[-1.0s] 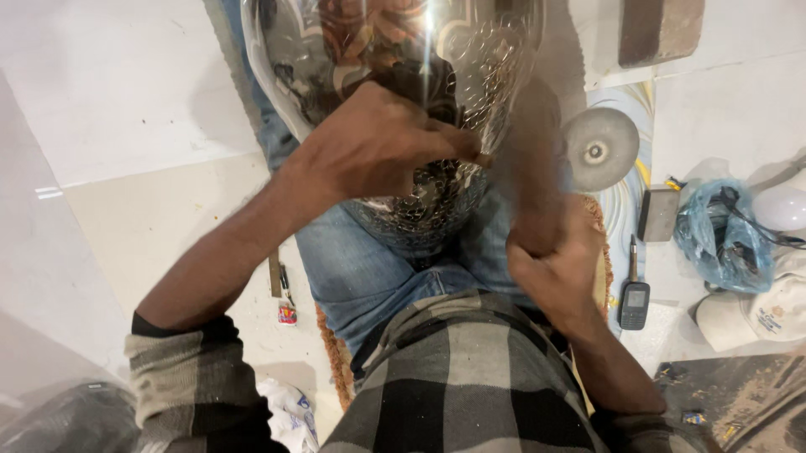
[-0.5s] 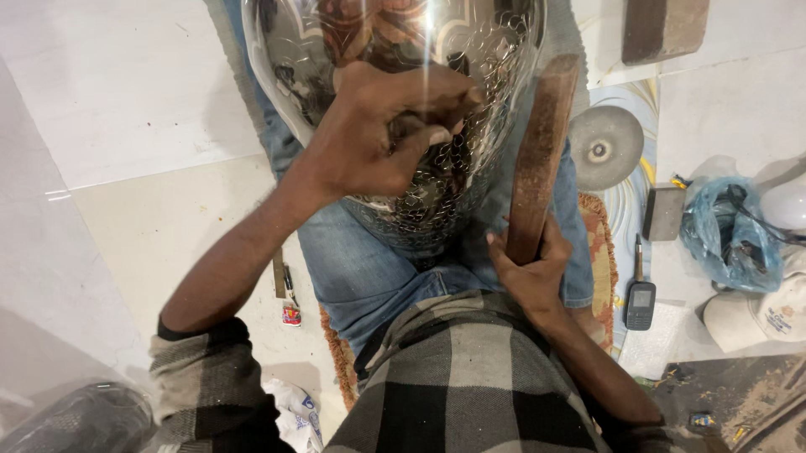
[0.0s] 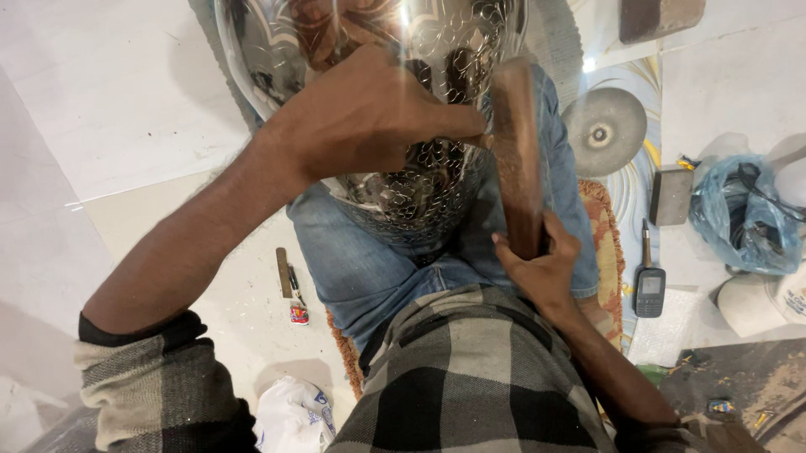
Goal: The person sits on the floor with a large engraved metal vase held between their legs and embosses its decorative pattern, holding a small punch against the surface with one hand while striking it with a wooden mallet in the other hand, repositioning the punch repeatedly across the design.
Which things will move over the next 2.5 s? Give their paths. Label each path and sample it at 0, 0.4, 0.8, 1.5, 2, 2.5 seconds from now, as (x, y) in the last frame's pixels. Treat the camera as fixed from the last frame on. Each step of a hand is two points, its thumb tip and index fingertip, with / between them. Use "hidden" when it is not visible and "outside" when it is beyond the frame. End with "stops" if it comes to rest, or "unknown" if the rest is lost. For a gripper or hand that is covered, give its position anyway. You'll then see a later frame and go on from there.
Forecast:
long wooden mallet stick: (518, 157) (653, 178) (530, 83) (348, 85) (246, 123) (398, 84)
small metal punch: (480, 141) (477, 143) (438, 113) (354, 140) hidden hidden
left hand: (416, 107)/(480, 121) (409, 113)/(465, 121) (386, 135)/(429, 105) (374, 136)/(360, 125) (407, 153)/(393, 135) (393, 152)/(415, 110)
right hand: (500, 238)/(525, 233) (517, 221)/(532, 215) (546, 171)/(561, 150) (535, 182)/(514, 112) (501, 157)/(483, 92) (550, 168)/(554, 118)

